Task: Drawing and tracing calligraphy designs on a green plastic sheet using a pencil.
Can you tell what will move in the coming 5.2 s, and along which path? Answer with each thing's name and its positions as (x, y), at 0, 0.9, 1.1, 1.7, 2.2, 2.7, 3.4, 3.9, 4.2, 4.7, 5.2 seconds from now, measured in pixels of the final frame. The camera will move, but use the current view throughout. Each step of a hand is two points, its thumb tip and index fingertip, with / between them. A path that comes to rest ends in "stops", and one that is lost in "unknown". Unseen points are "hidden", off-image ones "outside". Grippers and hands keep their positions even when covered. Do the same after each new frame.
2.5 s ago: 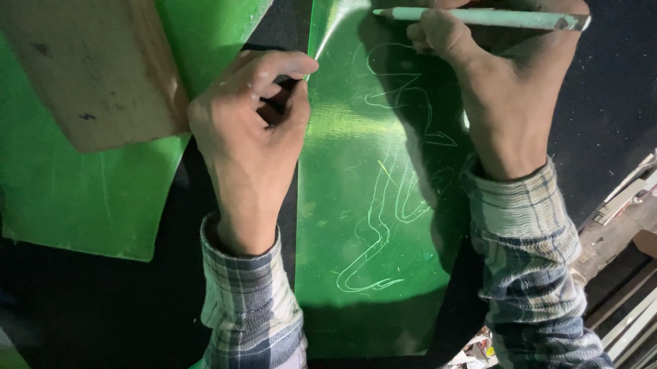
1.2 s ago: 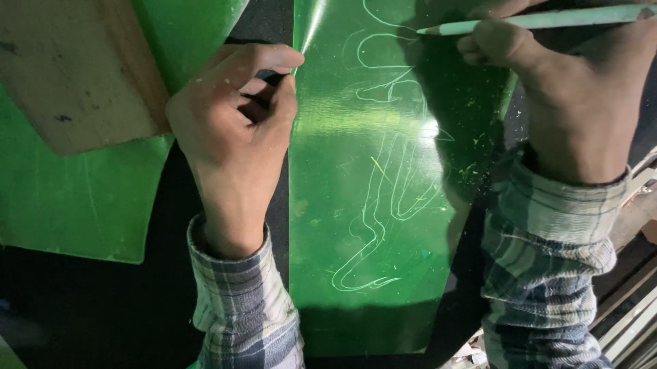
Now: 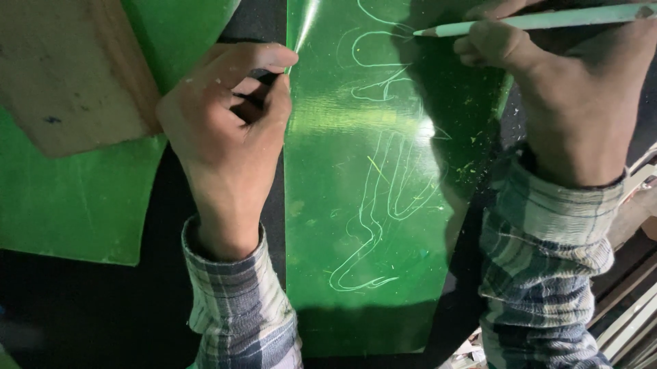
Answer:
white pencil: (540, 21) outside outside outside outside outside outside outside outside outside outside
left hand: (277, 66)/(280, 66) (284, 66)/(280, 52) (285, 64)/(282, 56) (282, 69)/(283, 50) (291, 71)/(291, 58) (292, 73)/(294, 64) (290, 71)/(297, 53) stops
right hand: (510, 53)/(517, 34) outside outside outside/(473, 1) (520, 29)/outside (534, 16)/outside (512, 2)/outside (528, 27)/(538, 9) (545, 7)/outside (506, 1)/outside outside/(507, 1)

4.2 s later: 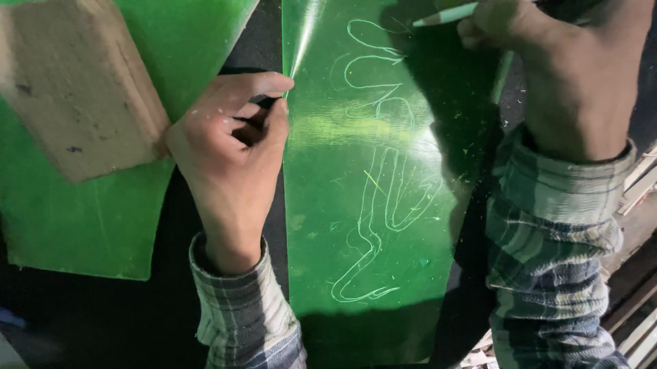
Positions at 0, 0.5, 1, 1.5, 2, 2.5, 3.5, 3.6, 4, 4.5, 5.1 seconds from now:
white pencil: (464, 10) outside outside outside (400, 32) (417, 3) outside outside outside outside outside
translucent green plastic sheet with calligraphy: (381, 146) (380, 144) (380, 146) (392, 140) (269, 200) (320, 220) (490, 16) (482, 22) (468, 23) (458, 32) (451, 34)
left hand: (281, 97)/(281, 82) (279, 99)/(282, 83) (281, 100)/(283, 81) (279, 107)/(280, 76) (177, 194)/(178, 178) (202, 185)/(200, 165) outside outside outside outside outside
right hand: (512, 24)/outside (472, 22)/(476, 16) (469, 21)/(474, 22) outside (380, 29)/(365, 32) (398, 3)/(380, 8) outside outside outside outside outside

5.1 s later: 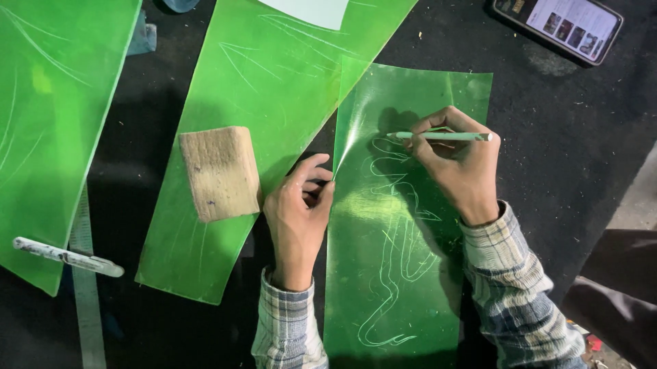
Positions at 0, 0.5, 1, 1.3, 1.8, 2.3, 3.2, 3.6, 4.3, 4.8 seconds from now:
white pencil: (439, 135) (428, 135) (415, 140) (413, 144) (418, 151) (422, 155) (407, 170) (412, 173) (440, 166) (437, 170)
right hand: (418, 137)/(417, 131) (407, 137)/(407, 127) (399, 142)/(396, 134) (395, 146)/(393, 140) (400, 152)/(398, 147) (403, 155)/(401, 151) (389, 172)/(385, 166) (394, 177)/(390, 172) (417, 178)/(415, 170) (411, 180)/(410, 174)

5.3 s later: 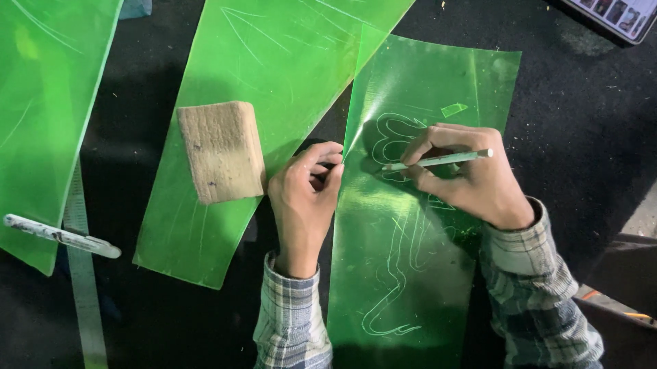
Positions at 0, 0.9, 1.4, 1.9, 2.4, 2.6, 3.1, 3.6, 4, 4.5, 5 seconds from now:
white pencil: (436, 161) (428, 175) (440, 174) (453, 173) (453, 176) (452, 178) (448, 183) (439, 183) (426, 187) (415, 193) (419, 194)
right hand: (415, 169)/(411, 162) (408, 184)/(401, 177) (421, 183)/(414, 176) (436, 184)/(429, 177) (435, 188)/(429, 182) (432, 191)/(427, 184) (423, 198)/(420, 191) (421, 195)/(413, 189) (409, 199)/(399, 190) (399, 205)/(387, 196) (401, 204)/(393, 196)

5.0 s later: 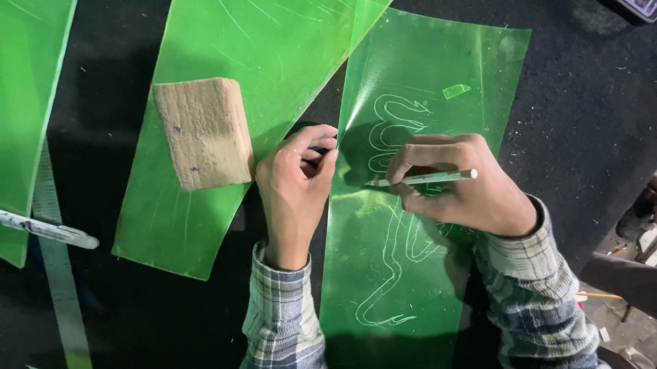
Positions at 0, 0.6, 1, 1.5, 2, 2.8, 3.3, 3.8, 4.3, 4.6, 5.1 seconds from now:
white pencil: (421, 179) (443, 177) (450, 176) (528, 149) (487, 174) (478, 178) (476, 185) (476, 186) (479, 177) (481, 178) (475, 182)
right hand: (402, 190)/(393, 182) (418, 189)/(414, 183) (421, 192)/(420, 184) (485, 160)/(481, 156) (453, 174)/(459, 165) (445, 174)/(448, 166) (439, 183)/(444, 178) (439, 186)/(442, 180) (443, 174)/(446, 168) (445, 174)/(449, 169) (438, 179)/(443, 175)

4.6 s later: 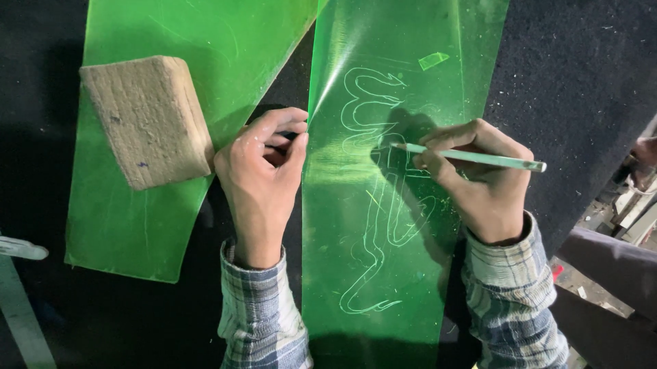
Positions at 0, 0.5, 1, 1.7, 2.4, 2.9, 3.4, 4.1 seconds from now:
white pencil: (468, 156) (462, 160) (463, 158) (471, 164) (477, 162) (474, 166) (469, 171) (464, 171)
right hand: (429, 154)/(434, 147) (422, 159)/(427, 154) (426, 155)/(429, 149) (433, 158)/(436, 154) (437, 167)/(440, 158) (436, 162)/(439, 160) (431, 176)/(435, 172) (425, 176)/(430, 169)

